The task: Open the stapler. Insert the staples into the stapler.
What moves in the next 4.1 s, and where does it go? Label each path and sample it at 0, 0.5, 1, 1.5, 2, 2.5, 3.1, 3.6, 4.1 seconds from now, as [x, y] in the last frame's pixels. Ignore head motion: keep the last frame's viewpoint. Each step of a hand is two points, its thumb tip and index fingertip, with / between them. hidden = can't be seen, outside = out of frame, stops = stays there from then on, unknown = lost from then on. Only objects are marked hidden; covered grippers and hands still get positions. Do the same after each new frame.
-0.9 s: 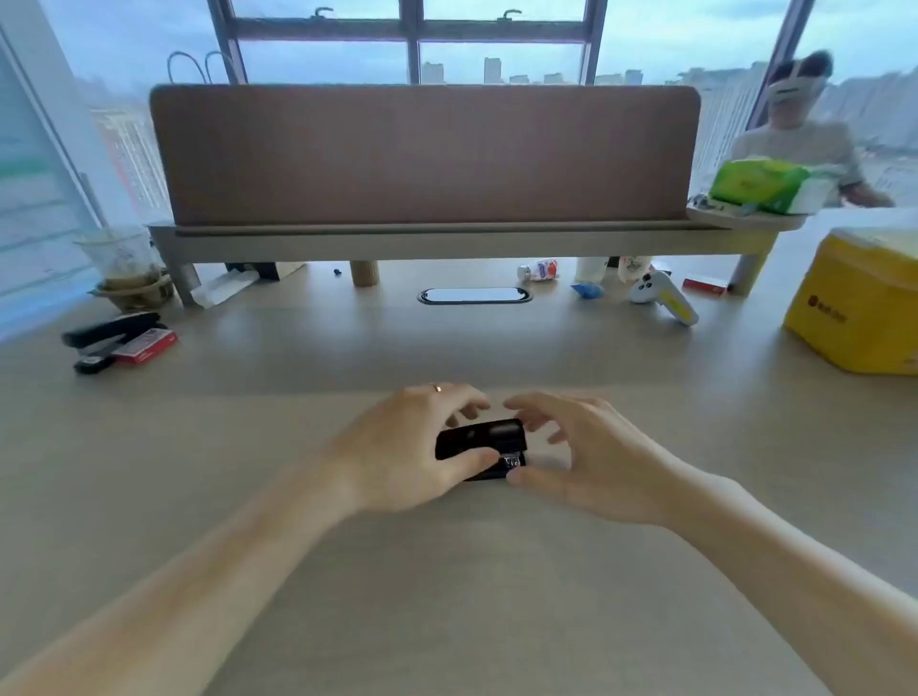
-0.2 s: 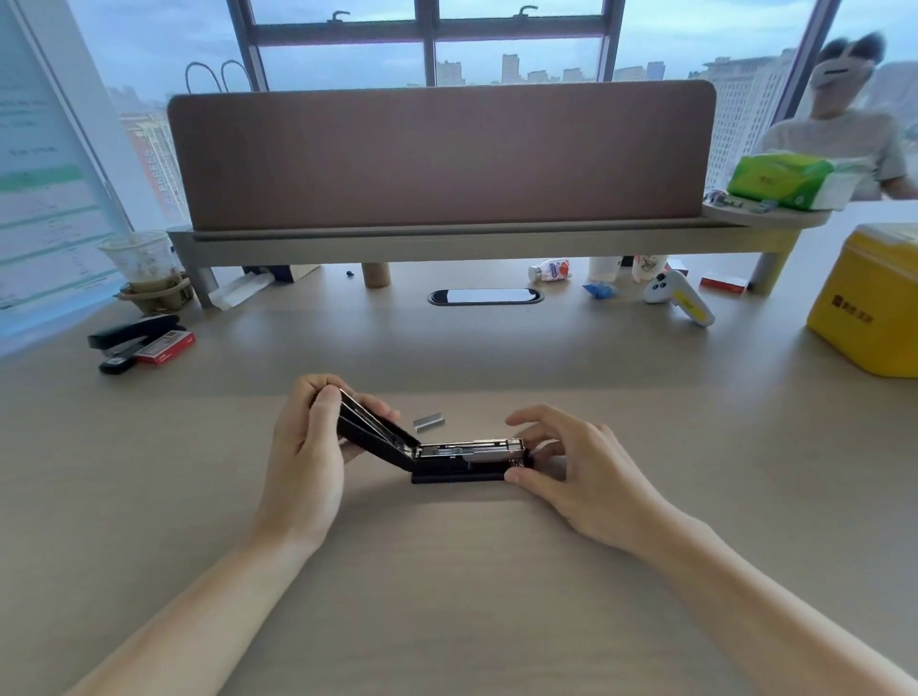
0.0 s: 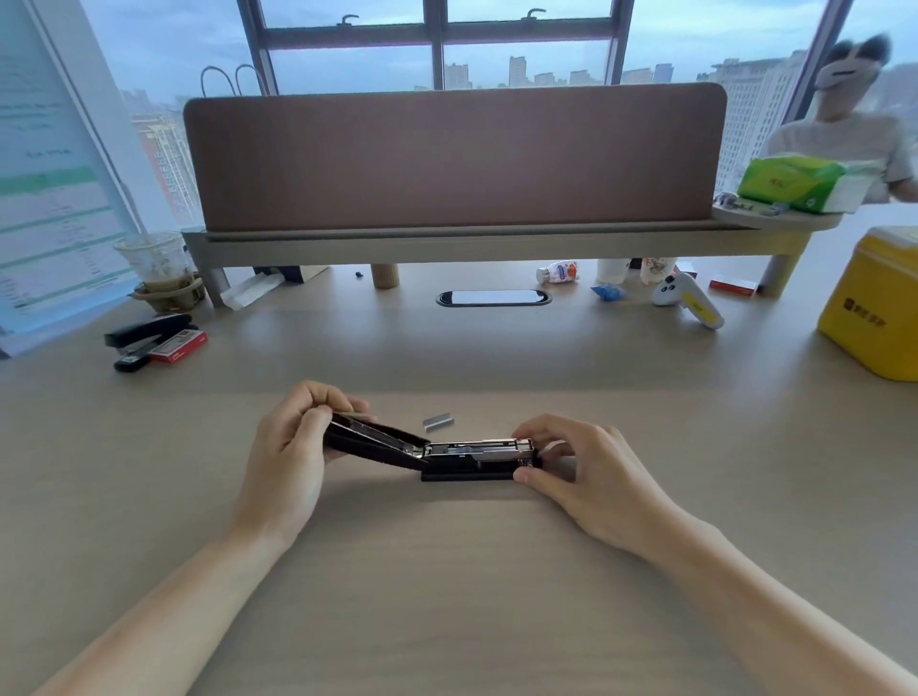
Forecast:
silver strip of staples: [438, 422] [438, 422] [443, 420] [475, 390] [490, 397] [496, 399] [491, 415] [486, 440] [487, 441]
left hand: [324, 417]/[346, 422] [410, 462]/[411, 438] [437, 421]/[428, 409] [466, 395]/[477, 385] [493, 406]/[487, 379] [486, 402]/[483, 394] [482, 421]/[491, 416] [478, 440]/[489, 439] [479, 440]/[490, 438]
right hand: [521, 472]/[516, 444] [519, 471]/[515, 449] [518, 471]/[513, 439] [529, 396]/[522, 398] [505, 388]/[500, 405] [507, 398]/[502, 396] [505, 439]/[506, 405] [526, 461]/[517, 443] [525, 461]/[518, 445]

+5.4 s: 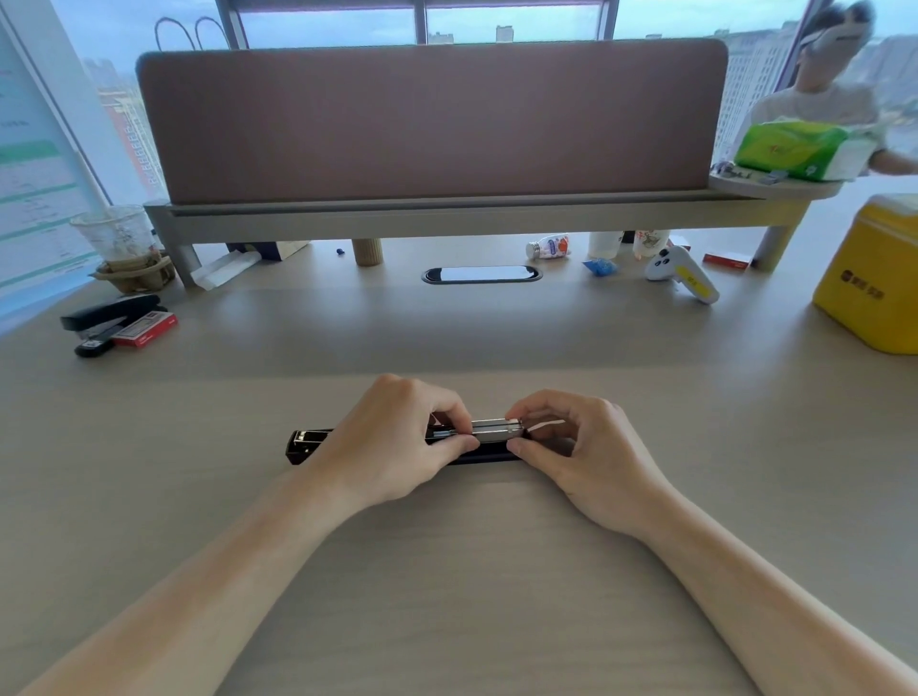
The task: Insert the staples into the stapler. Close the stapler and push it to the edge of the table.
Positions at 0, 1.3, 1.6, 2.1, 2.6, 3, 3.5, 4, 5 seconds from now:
black stapler: [475, 439] [459, 432] [470, 433] [485, 443] [495, 442] [498, 442] [472, 434] [440, 417] [434, 283]
left hand: [479, 438]/[472, 435] [475, 435]/[477, 390] [516, 427]/[493, 420] [505, 366]/[483, 416] [501, 366]/[474, 417] [504, 366]/[480, 422] [468, 453]/[450, 418] [415, 436]/[397, 414] [428, 298]/[414, 289]
right hand: [516, 444]/[510, 427] [511, 442]/[506, 431] [509, 443]/[520, 363] [507, 443]/[524, 348] [507, 444]/[522, 351] [509, 445]/[523, 352] [500, 479]/[507, 382] [482, 471]/[489, 384] [471, 411]/[476, 344]

